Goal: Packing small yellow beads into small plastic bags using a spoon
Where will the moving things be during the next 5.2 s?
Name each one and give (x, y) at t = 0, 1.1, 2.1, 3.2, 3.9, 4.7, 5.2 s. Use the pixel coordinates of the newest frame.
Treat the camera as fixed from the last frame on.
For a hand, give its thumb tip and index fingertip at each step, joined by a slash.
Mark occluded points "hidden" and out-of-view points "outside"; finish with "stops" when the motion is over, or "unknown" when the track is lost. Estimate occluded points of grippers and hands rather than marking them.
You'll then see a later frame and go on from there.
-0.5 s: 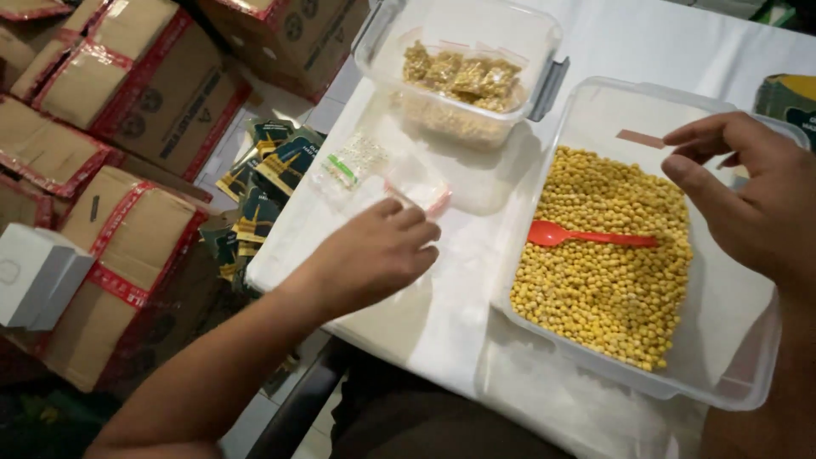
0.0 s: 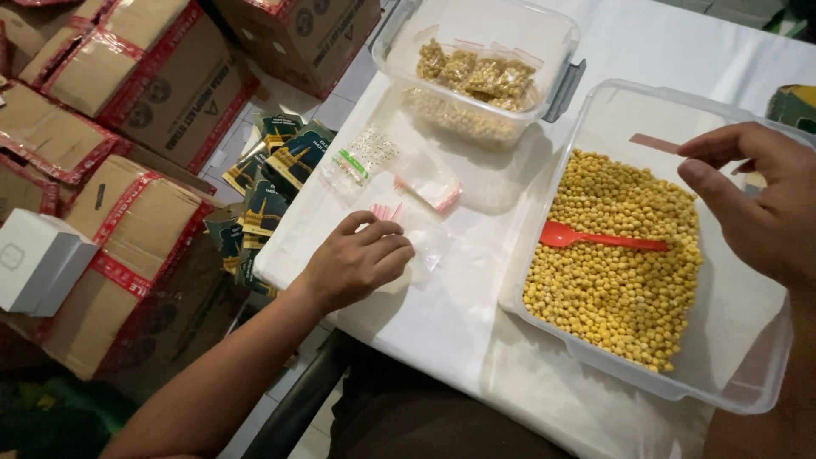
small clear plastic zip bag: (418, 249) (773, 146) (763, 129) (743, 147) (765, 143) (738, 170) (741, 173)
left hand: (402, 249)/(406, 253) (769, 155)/outside (761, 138)/(739, 157) (726, 158)/(707, 154) (754, 172)/(804, 116) (748, 198)/(768, 158) (749, 195)/(785, 154)
right hand: (688, 160)/(690, 149) (767, 171)/(772, 174) (734, 154)/(738, 162) (753, 157)/(771, 179) (757, 143)/(765, 165) (734, 165)/(745, 180) (744, 165)/(745, 192)

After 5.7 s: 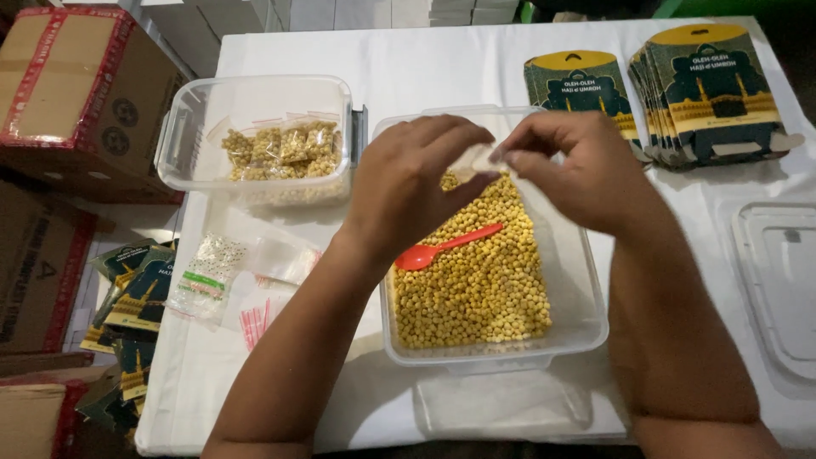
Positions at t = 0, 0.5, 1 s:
small clear plastic zip bag: (478, 159) (451, 150) (451, 154)
red plastic spoon: (445, 246) (434, 258) (438, 274)
left hand: (500, 169)/(489, 142) (477, 165)/(457, 129) (469, 164)/(459, 128)
right hand: (506, 155)/(499, 165) (470, 247)/(475, 246) (468, 266)/(464, 266)

